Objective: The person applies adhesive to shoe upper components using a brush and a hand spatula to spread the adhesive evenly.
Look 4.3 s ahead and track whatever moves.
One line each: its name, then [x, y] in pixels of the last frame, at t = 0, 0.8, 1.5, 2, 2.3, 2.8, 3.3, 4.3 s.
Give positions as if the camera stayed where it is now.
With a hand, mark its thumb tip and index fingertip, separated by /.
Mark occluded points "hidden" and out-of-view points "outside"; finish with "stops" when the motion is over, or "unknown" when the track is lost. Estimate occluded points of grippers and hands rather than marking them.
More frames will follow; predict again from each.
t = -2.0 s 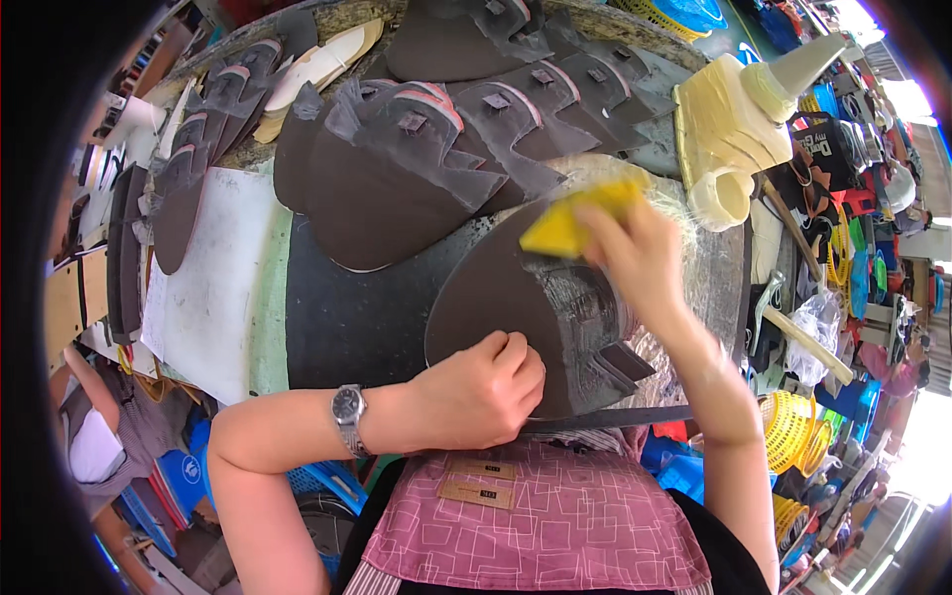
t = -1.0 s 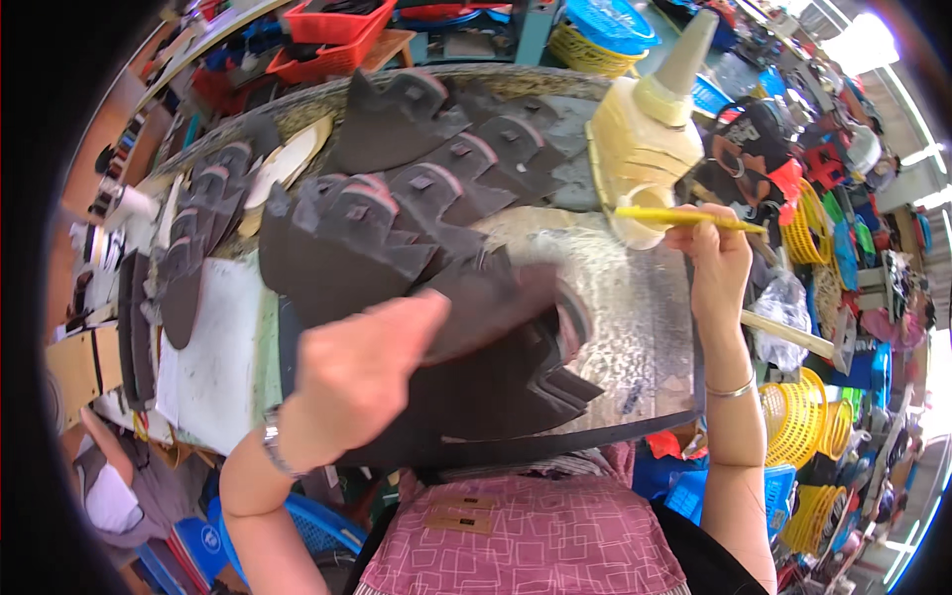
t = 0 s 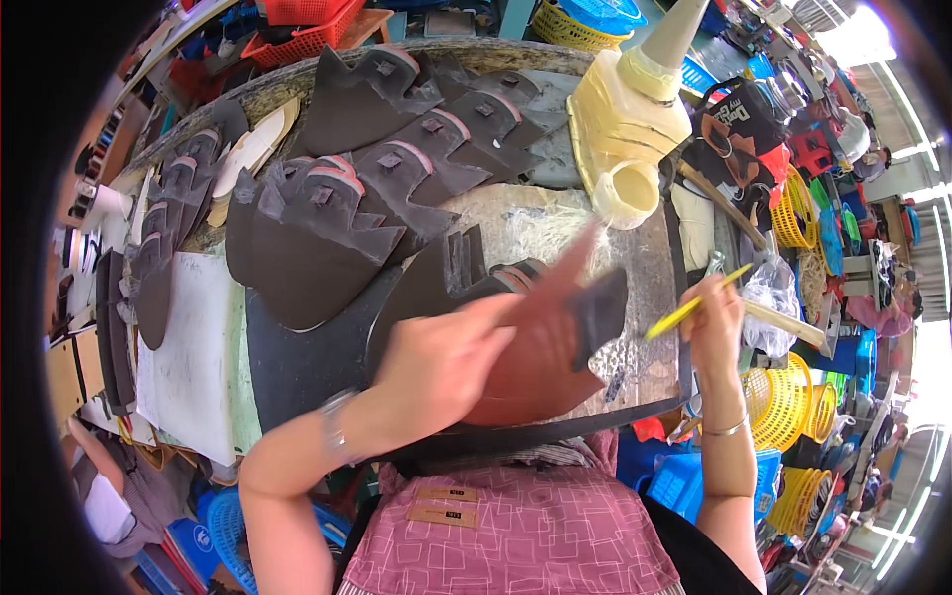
yellow glue brush: [692, 305] [558, 281] [527, 214] [673, 187] [633, 272] [599, 355] [671, 211] [698, 197]
brown leather shoe upper: [538, 342] [146, 314] [146, 314] [146, 314] [146, 314] [146, 314] [146, 314] hidden
brown leather shoe upper: [424, 290] [424, 290] [424, 290] [424, 290] [424, 290] [424, 290] [461, 314] [128, 285]
left hand: [476, 334]/[482, 307] [445, 436]/[474, 391] [441, 431]/[475, 389] [440, 436]/[469, 392] [446, 431]/[477, 388] [446, 432]/[469, 389] [433, 360]/[452, 318] [148, 327]/[140, 290]
right hand: [699, 284]/[693, 293] [562, 274]/[568, 263] [518, 213]/[551, 214] [691, 187]/[688, 186] [643, 247]/[635, 241] [563, 363]/[580, 355] [681, 211]/[677, 204] [706, 199]/[702, 198]

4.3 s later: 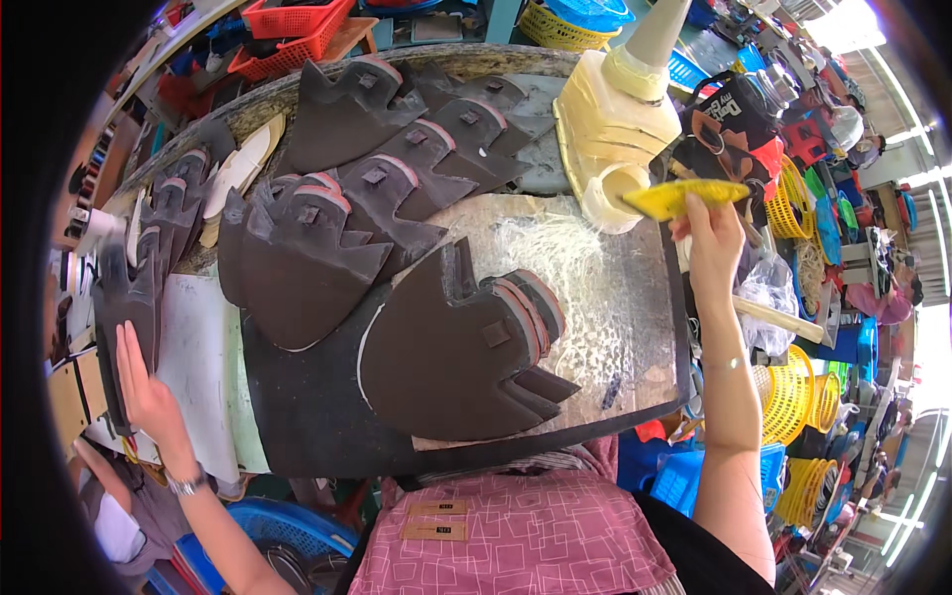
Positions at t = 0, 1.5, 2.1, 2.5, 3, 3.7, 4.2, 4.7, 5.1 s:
yellow glue brush: [684, 196] [678, 182] [507, 285] [497, 292] [724, 239] [733, 293] [674, 184] [545, 251] [594, 336]
brown leather shoe upper: [122, 320] [142, 366] [142, 366] [142, 366] [142, 366] [142, 366] hidden hidden hidden
brown leather shoe upper: [454, 350] [454, 350] [454, 350] [454, 350] [494, 298] [528, 351] [151, 396] stops
left hand: [144, 360]/[134, 325] [433, 454]/[460, 403] [443, 450]/[465, 398] [445, 451]/[466, 399] [427, 342]/[445, 293] [477, 372]/[479, 320] [202, 364]/[171, 340] [467, 448]/[495, 387] [468, 447]/[495, 391]
right hand: [693, 198]/[688, 197] [681, 180]/[678, 179] [488, 320]/[510, 288] [502, 284]/[512, 281] [739, 239]/[730, 234] [752, 289]/[733, 282] [680, 185]/[678, 187] [531, 267]/[540, 256] [568, 331]/[589, 324]

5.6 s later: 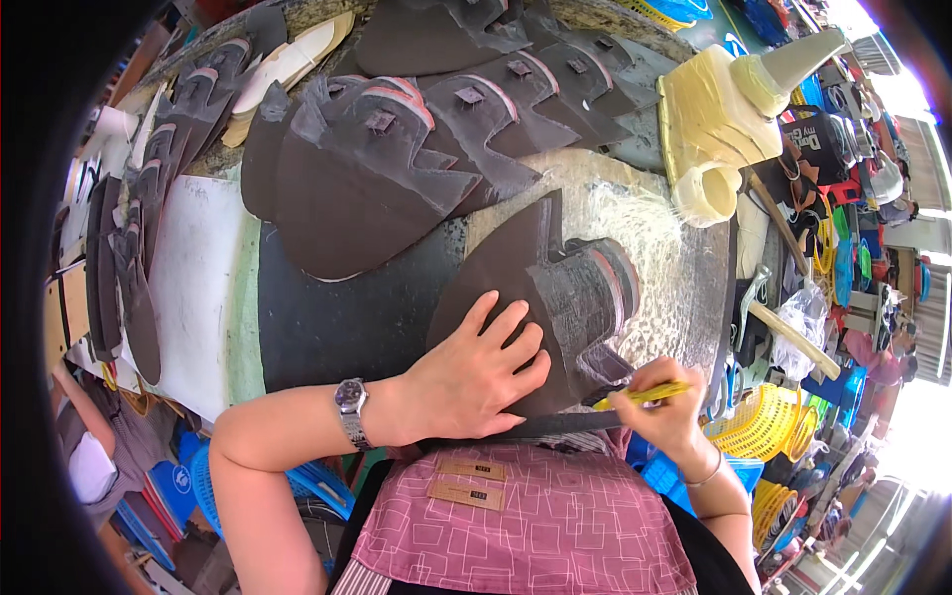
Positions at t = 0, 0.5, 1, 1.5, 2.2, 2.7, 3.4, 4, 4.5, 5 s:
yellow glue brush: [643, 396] [617, 198] [789, 247] [686, 328] [755, 192] [639, 232] [758, 219] [648, 359] [561, 281] [743, 195]
brown leather shoe upper: [528, 305] [528, 305] [579, 281] [596, 336] [144, 346] stops
brown leather shoe upper: hidden hidden [528, 305] [528, 305] [528, 305] [528, 305] [528, 305] [528, 305] [528, 305] [618, 338]
left hand: [517, 414]/[543, 361] [514, 413]/[544, 359] [533, 331]/[579, 289] [586, 310]/[592, 285] [213, 311]/[188, 272] [511, 411]/[554, 363] [497, 407]/[532, 367] [504, 393]/[528, 360] [514, 396]/[541, 359] [603, 321]/[609, 290]
right hand: [612, 388]/[644, 376] [612, 206]/[620, 196] [807, 254]/[798, 244] [682, 323]/[693, 321] [766, 194]/[758, 193] [618, 241]/[640, 236] [773, 210]/[759, 212] [617, 355]/[636, 350] [585, 261]/[582, 249] [761, 199]/[756, 201]

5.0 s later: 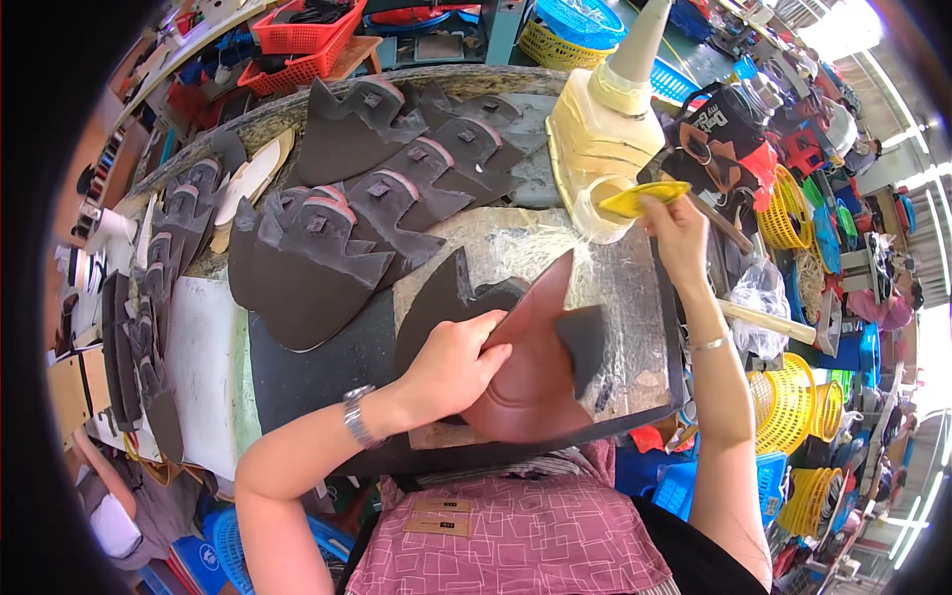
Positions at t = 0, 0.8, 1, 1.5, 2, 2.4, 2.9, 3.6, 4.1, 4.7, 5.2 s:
yellow glue brush: [643, 198] [700, 295] [681, 274] [649, 186] [550, 272] [592, 317] [647, 191] [567, 379] [598, 251] [632, 311] [536, 315]
brown leather shoe upper: [535, 360] [475, 353] [162, 366] [177, 418] stops
brown leather shoe upper: [431, 305] [431, 305] [431, 305] [431, 305] [431, 305] [431, 305] [431, 305] [431, 305] [431, 305] [373, 217] [442, 361]
left hand: [506, 345]/[510, 319] [415, 380]/[420, 343] [204, 418]/[190, 387] [435, 414]/[449, 362] [469, 426]/[496, 377] [467, 420]/[492, 374] [472, 416]/[496, 392] [477, 413]/[494, 386] [479, 402]/[497, 376] [289, 278]/[293, 245] [407, 337]/[402, 324]
right hand: [660, 195]/[658, 199] [727, 270]/[709, 279] [720, 253]/[698, 256] [659, 183]/[655, 189] [546, 283]/[556, 273] [571, 313]/[585, 295] [667, 190]/[662, 191] [557, 365]/[576, 352] [601, 253]/[597, 245] [651, 300]/[647, 297] [531, 315]/[548, 300]

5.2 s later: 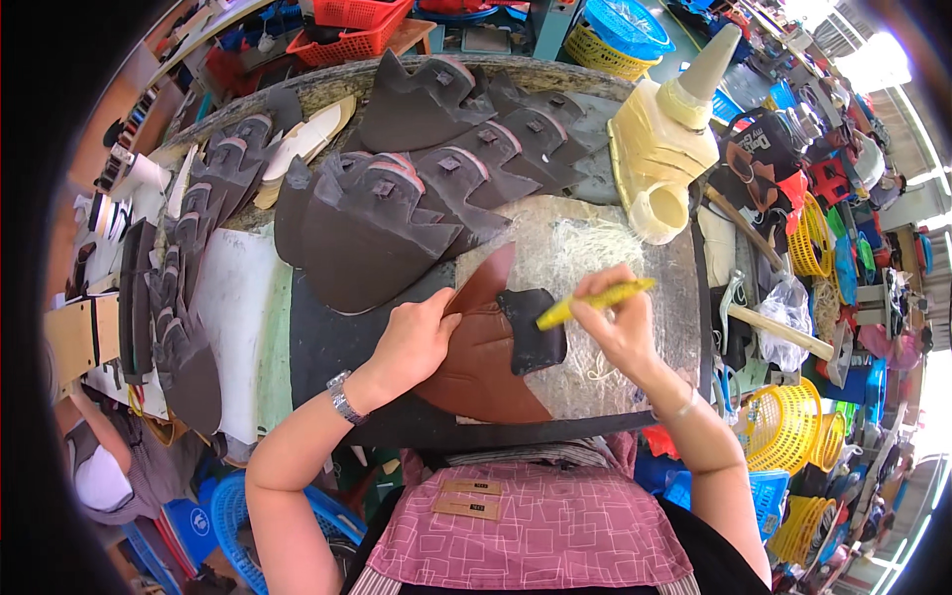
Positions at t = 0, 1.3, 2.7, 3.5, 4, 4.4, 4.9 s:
yellow glue brush: [595, 302] [685, 187] stops
brown leather shoe upper: [488, 342] [184, 386] stops
thick bundle of brown shoe uppers: hidden [305, 574] [263, 536] [385, 364] [399, 400] [358, 361] [348, 348]
thin white elastic band: hidden [304, 561] [289, 553] [410, 368] [503, 337] hidden hidden
small stack of glued shoe uppers: [419, 104] [419, 104] [419, 104] [419, 104] [419, 104] [419, 104] [470, 68]
left hand: [459, 314]/[455, 300] [169, 452]/[176, 457] [245, 585]/[193, 535] [375, 430]/[352, 396] [347, 457]/[336, 394] [303, 393]/[293, 337] [297, 191]/[276, 183]
right hand: [587, 303]/[603, 290] [721, 178]/[733, 163] [434, 426]/[395, 329] [473, 396]/[486, 352] [510, 314]/[511, 337] [452, 106]/[466, 111] [510, 42]/[524, 48]

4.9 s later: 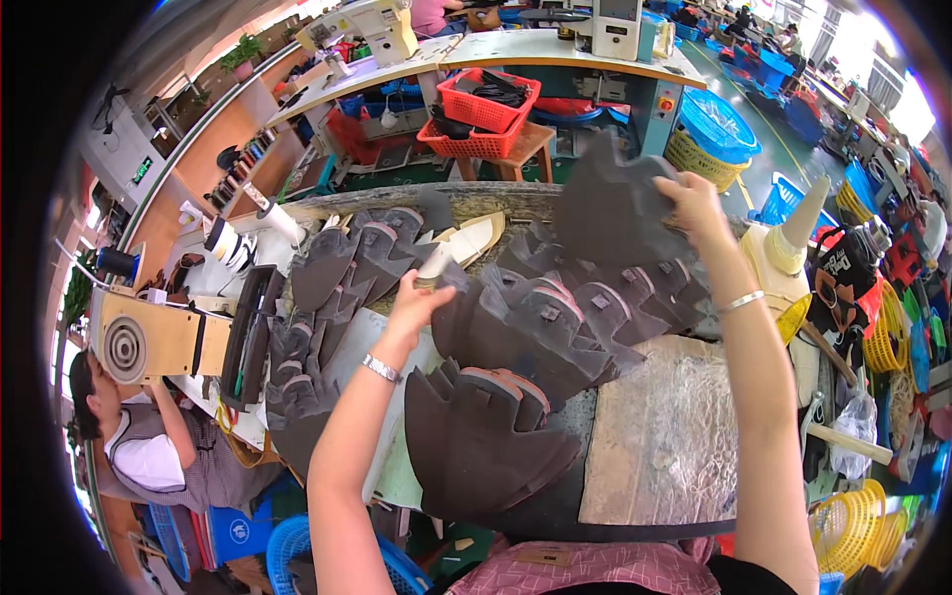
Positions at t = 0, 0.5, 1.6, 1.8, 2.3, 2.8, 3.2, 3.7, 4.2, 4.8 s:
yellow glue brush: [793, 317] [793, 317] [793, 317] [793, 317] [793, 317] [793, 317] [793, 317] [793, 317] [800, 357] [678, 362]
thick bundle of brown shoe uppers: [483, 439] [483, 439] [483, 450] [486, 451] [482, 456] [484, 461] [481, 455] [610, 492] [633, 453] [627, 454]
small stack of glued shoe uppers: [617, 211] [665, 272] hidden hidden hidden hidden hidden hidden hidden hidden
small stack of glued shoe uppers: [513, 330] [530, 330] [571, 341] stops
left hand: [456, 296]/[429, 279] [481, 328]/[484, 301] [483, 408]/[480, 369] [482, 410]/[481, 396] [473, 425]/[477, 386] [483, 409]/[491, 367] [490, 414]/[502, 376] [640, 463]/[665, 400] [659, 507]/[678, 459] [660, 508]/[668, 468]
right hand: [650, 189]/[659, 193] [561, 289]/[575, 300] [818, 388]/[833, 378] [677, 405]/[675, 385] [522, 438]/[530, 408] [524, 430]/[530, 405] [520, 427]/[532, 395] [801, 341]/[809, 332] [816, 337]/[806, 344] [668, 371]/[678, 362]

